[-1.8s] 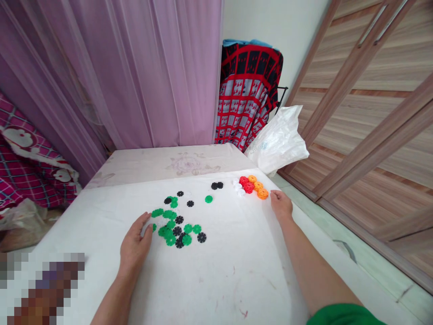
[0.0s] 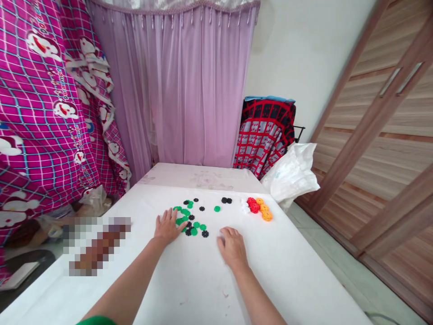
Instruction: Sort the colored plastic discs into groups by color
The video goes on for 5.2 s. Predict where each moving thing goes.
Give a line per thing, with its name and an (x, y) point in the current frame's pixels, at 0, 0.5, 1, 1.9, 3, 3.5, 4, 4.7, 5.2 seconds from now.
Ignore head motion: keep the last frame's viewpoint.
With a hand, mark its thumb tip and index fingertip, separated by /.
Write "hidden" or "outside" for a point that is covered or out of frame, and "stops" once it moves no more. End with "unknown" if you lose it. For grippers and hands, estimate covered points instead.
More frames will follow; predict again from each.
black plastic disc: (191, 218) (191, 218) (191, 218) (203, 221) (232, 200) (230, 201) (230, 201) (230, 201) hidden
black plastic disc: (205, 234) (205, 234) (205, 234) (205, 234) (205, 234) (205, 234) (209, 230) (232, 199) (230, 201)
left hand: (184, 221)/(176, 210) (193, 211)/(189, 203) (201, 203)/(200, 198) (178, 205)/(179, 203) stops
right hand: (222, 237)/(219, 234) (207, 234)/(207, 226) (212, 227)/(210, 224) (205, 228)/(203, 222) (233, 201)/(236, 199) (236, 205)/(236, 204) (210, 236)/(209, 231) (233, 200)/(236, 199) (233, 201)/(235, 198)

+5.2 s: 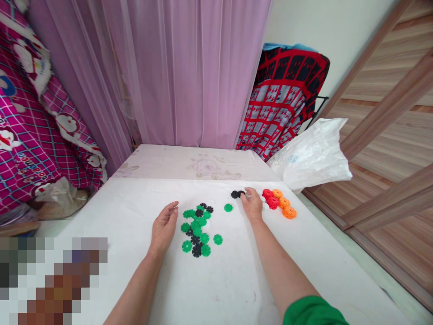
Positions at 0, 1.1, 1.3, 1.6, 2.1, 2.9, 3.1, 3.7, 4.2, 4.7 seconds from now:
green plastic disc: (206, 250) (211, 237) (217, 228) (229, 205) (229, 206) (228, 207) (228, 207) hidden hidden hidden
green plastic disc: (218, 239) (218, 239) (218, 239) (218, 239) (218, 239) (222, 235) (233, 210) (229, 207) stops
green plastic disc: (204, 238) (204, 238) (204, 238) (204, 238) (204, 238) (204, 238) (204, 238) (204, 238) (208, 233) (212, 229)
right hand: (243, 194)/(244, 190) (212, 241)/(210, 236) (217, 230)/(217, 224) (229, 207)/(233, 202) (229, 207)/(231, 201) (225, 238)/(223, 232) (232, 213)/(235, 208) (230, 209)/(231, 205) (212, 235)/(210, 232) (214, 233)/(214, 226)

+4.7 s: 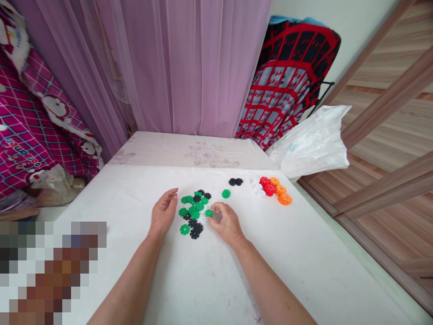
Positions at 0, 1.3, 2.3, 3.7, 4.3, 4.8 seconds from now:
green plastic disc: (209, 213) (227, 193) (227, 193) hidden hidden hidden
green plastic disc: (204, 200) (204, 200) (205, 201) (228, 191) stops
right hand: (211, 217)/(211, 211) (227, 194)/(231, 188) (210, 207)/(202, 204) (228, 194)/(236, 184) (229, 194)/(232, 186) (233, 197)/(233, 188)

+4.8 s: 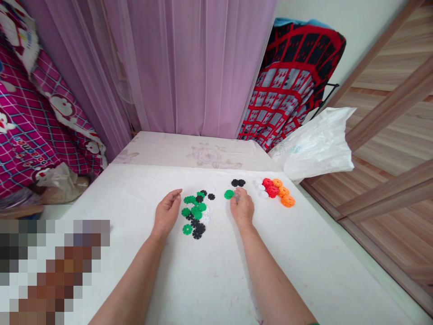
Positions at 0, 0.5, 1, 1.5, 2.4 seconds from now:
green plastic disc: (202, 207) (202, 207) (202, 207) (202, 207) (230, 193)
left hand: (181, 196)/(182, 192) (181, 196)/(182, 192) (181, 196)/(182, 192) (181, 196)/(182, 192) (168, 196)/(169, 189)
right hand: (235, 198)/(235, 189) (231, 199)/(232, 187) (229, 200)/(228, 188) (222, 204)/(217, 200) (231, 197)/(235, 190)

